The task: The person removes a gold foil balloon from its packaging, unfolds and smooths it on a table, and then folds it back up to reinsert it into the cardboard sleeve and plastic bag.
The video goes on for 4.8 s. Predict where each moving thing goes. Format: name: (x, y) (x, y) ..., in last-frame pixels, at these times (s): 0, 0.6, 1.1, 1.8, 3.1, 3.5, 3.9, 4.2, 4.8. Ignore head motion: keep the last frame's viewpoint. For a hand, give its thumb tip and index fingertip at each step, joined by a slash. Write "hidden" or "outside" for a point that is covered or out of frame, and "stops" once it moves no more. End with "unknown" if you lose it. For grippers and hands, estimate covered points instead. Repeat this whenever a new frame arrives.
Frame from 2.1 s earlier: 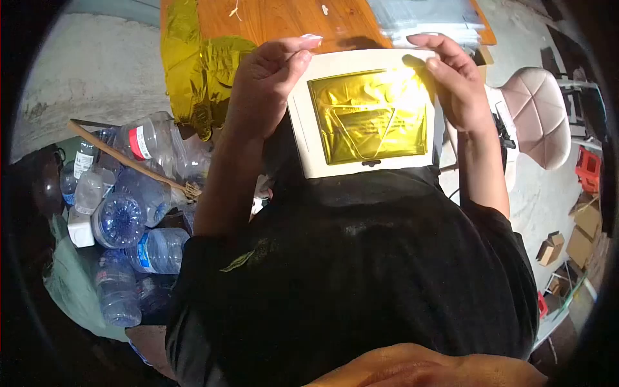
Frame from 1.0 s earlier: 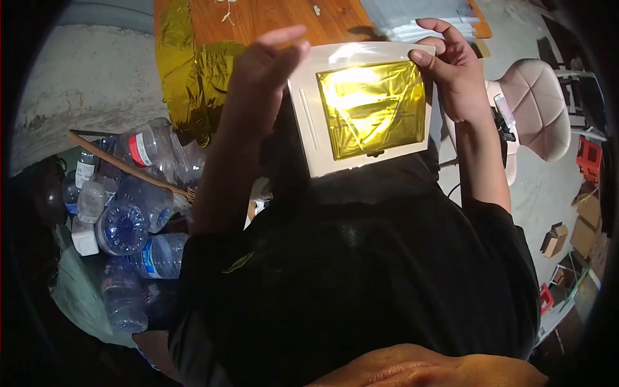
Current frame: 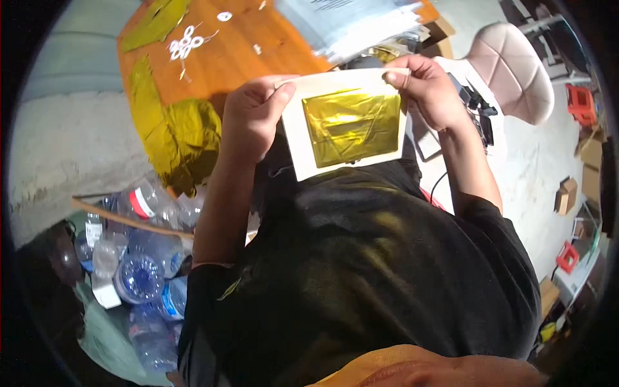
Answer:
packaged gold balloon in cardboard sleeve: (348, 126) (469, 47) hidden hidden hidden hidden hidden hidden hidden
gold foil balloon: hidden (154, 24) (154, 24) (153, 15) hidden hidden (55, 80) (121, 68) (178, 63)
left hand: (289, 85)/(298, 85) (256, 125)/(258, 118) (175, 94)/(166, 87) (168, 30)/(168, 27) unknown
right hand: (389, 73)/(385, 71) (495, 64)/(492, 62) (449, 35)/(453, 38) (238, 6)/(237, 4) unknown

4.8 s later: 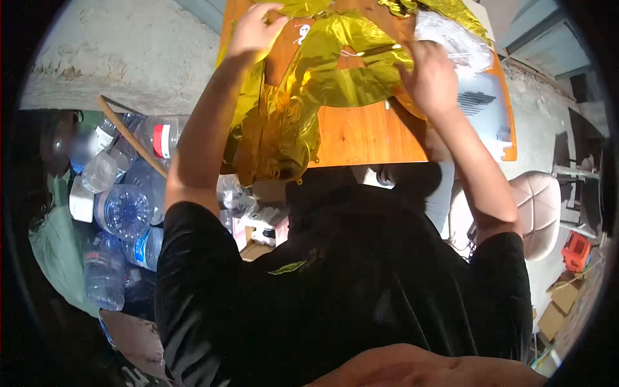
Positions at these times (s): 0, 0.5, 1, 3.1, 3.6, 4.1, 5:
gold foil balloon: (327, 68) (306, 81) (283, 108) (267, 104) stops
gold foil balloon with red dots: hidden hidden hidden hidden (149, 69) (185, 154) (218, 98)
left hand: (287, 20)/(280, 10) (278, 186)/(279, 166) (272, 170)/(267, 167) unknown
right hand: (401, 74)/(408, 53) (342, 102)/(343, 79) (302, 173)/(300, 157) unknown

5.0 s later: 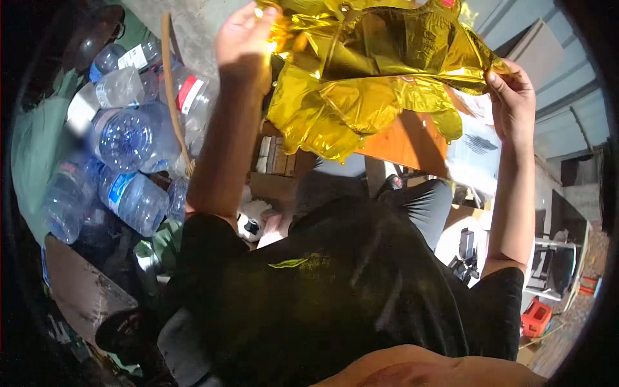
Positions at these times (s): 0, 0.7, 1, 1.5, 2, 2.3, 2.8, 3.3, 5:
gold foil balloon with red dots: (387, 44) (269, 59) (222, 74) (165, 101) (243, 70) (296, 73) (316, 65) (326, 60) (431, 66)

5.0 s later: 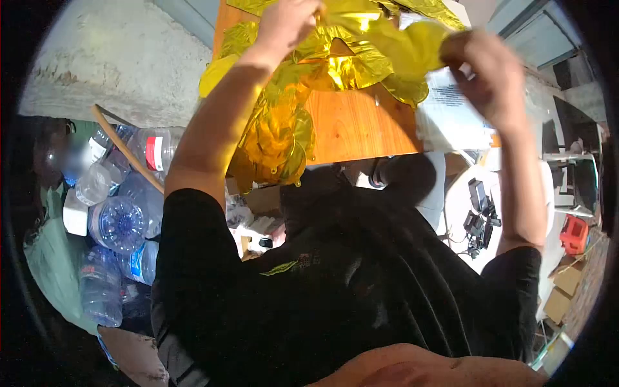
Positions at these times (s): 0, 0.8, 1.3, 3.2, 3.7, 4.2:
gold foil balloon with red dots: (358, 27) (355, 71) (363, 69) stops
left hand: (309, 13)/(315, 9) (307, 46)/(322, 36) (314, 38)/(323, 29) unknown
right hand: (457, 61)/(454, 53) (410, 123)/(404, 112) (412, 124)/(406, 104) unknown

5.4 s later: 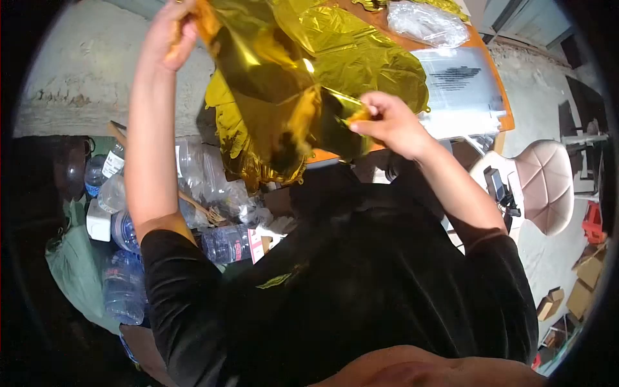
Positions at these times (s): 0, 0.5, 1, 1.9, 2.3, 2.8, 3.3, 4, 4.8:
gold foil balloon: (276, 82) (348, 72) (356, 71) (358, 71) (364, 73) (362, 82) (362, 84) (348, 91) (351, 98)
left hand: outside (303, 7)/(303, 5) (310, 11)/(312, 10) (324, 20)/(320, 18) (327, 17)/(327, 9) (334, 74)/(342, 51) (335, 75)/(343, 54) (336, 76)/(343, 55) (339, 85)/(341, 54)
right hand: (351, 125)/(369, 121) (403, 112)/(410, 106) (405, 108)/(414, 90) (402, 105)/(410, 87) (416, 96)/(424, 81) (409, 91)/(417, 70) (398, 90)/(412, 68) (355, 124)/(351, 92) (364, 103)/(365, 91)

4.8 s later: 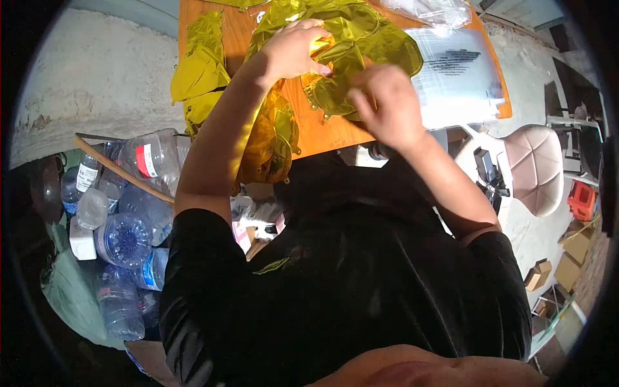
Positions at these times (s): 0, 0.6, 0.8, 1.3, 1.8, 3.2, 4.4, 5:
gold foil balloon with red dots: (392, 46) (375, 37) (369, 33) (360, 28) (367, 27) (345, 36) (333, 45) (334, 49)
gold foil balloon: (339, 82) (341, 81) (341, 83) (340, 85) (339, 85) (339, 90) (341, 96) (340, 98)
right hand: (360, 92)/(362, 78) (394, 42)/(405, 35) (381, 26)/(390, 23) (377, 5)/(376, 4) (371, 10)/(367, 14) (344, 14)/(337, 9) (331, 24)/(333, 3) (337, 30)/(327, 12)

